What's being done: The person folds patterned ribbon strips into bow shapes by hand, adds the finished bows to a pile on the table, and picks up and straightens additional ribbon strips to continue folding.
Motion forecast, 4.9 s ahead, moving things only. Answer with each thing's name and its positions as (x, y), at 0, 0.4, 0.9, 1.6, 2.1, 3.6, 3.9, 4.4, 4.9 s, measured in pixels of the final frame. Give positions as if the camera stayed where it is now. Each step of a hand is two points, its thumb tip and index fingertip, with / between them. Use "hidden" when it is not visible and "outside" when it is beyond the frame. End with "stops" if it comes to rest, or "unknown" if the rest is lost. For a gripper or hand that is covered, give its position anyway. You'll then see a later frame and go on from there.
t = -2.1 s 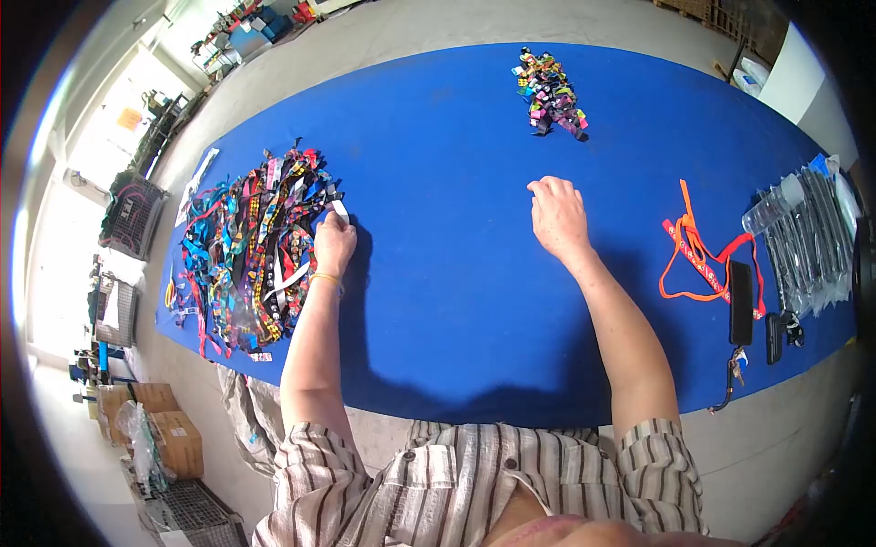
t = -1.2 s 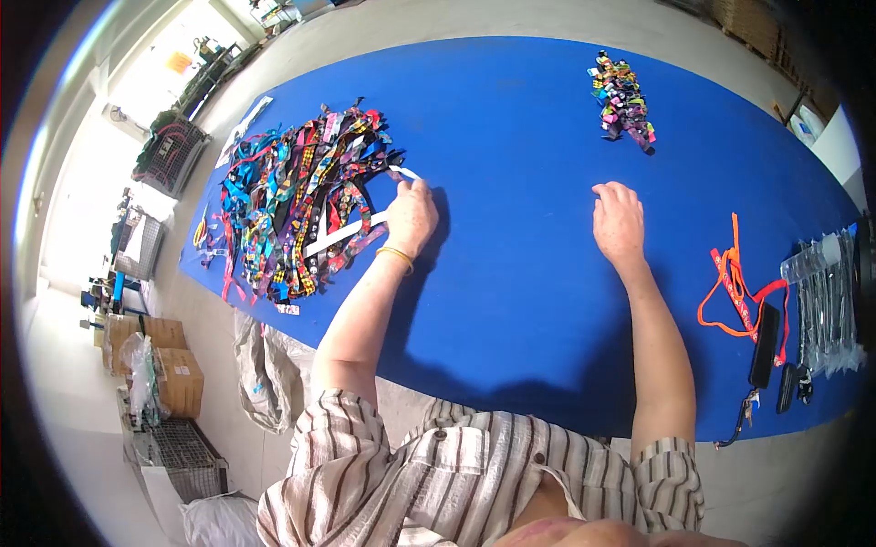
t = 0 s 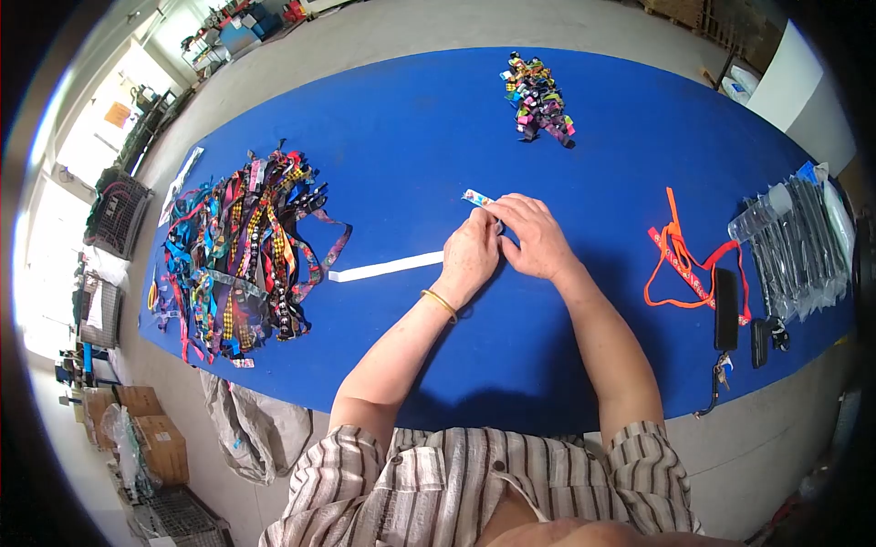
white patterned ribbon strip: (427, 258) (431, 258) (476, 224) (498, 252) (494, 256) stops
left hand: (494, 225)/(488, 223) (494, 224)/(485, 217) (423, 222)/(418, 235) (381, 245)/(377, 250) (371, 243)/(358, 243) (371, 243)/(366, 239) (430, 238)/(427, 235) (416, 242)/(412, 241) (369, 247)/(364, 245)
right hand: (508, 235)/(492, 206) (525, 209)/(517, 193) (558, 223)/(551, 223) (614, 256)/(611, 268) (618, 259)/(625, 260) (603, 250)/(608, 252) (546, 242)/(552, 243) (536, 254)/(542, 254) (616, 257)/(621, 258)

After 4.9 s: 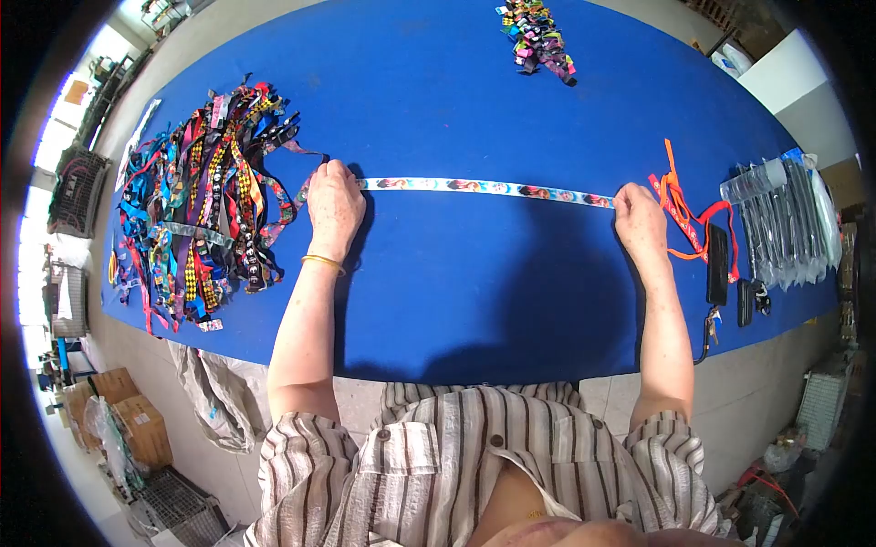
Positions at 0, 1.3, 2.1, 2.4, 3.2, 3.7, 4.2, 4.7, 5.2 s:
white patterned ribbon strip: (487, 187) (481, 186) (501, 200) (531, 191) (515, 202) (515, 202) (526, 200) (530, 198) (521, 203)
left hand: (349, 178)/(344, 176) (361, 175)/(357, 175) (464, 178)/(459, 171) (513, 162)/(513, 167) (515, 175)/(517, 182) (507, 177)/(507, 184) (518, 185)/(518, 190) stops
right hand: (621, 199)/(626, 201) (601, 182)/(605, 181) (483, 177)/(490, 179) (527, 163)/(514, 173) (516, 183)/(518, 179) (518, 182)/(516, 171) (527, 172)/(524, 172) (530, 169)/(528, 172) (520, 179)/(521, 173)

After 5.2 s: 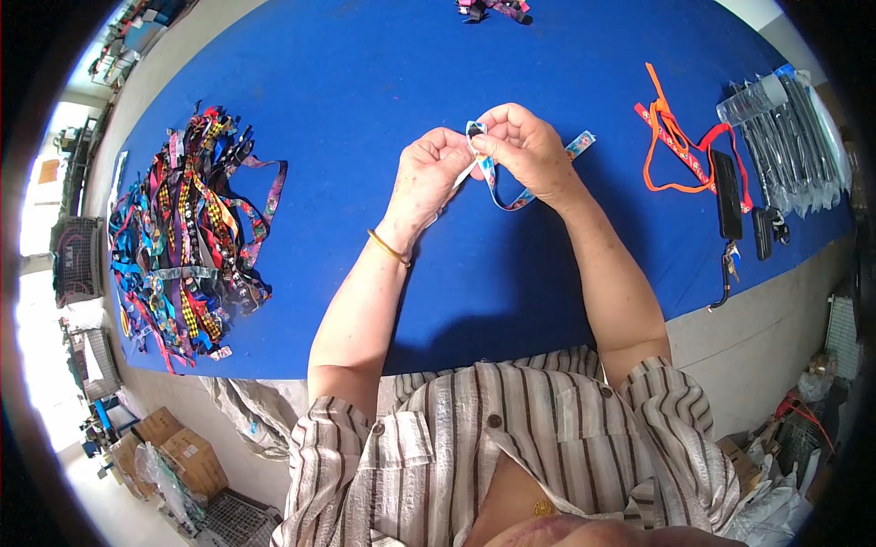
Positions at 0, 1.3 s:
white patterned ribbon strip: (486, 164) (457, 141)
left hand: (474, 142)/(475, 150) (418, 112)/(437, 122)
right hand: (478, 138)/(479, 131) (475, 173)/(470, 154)

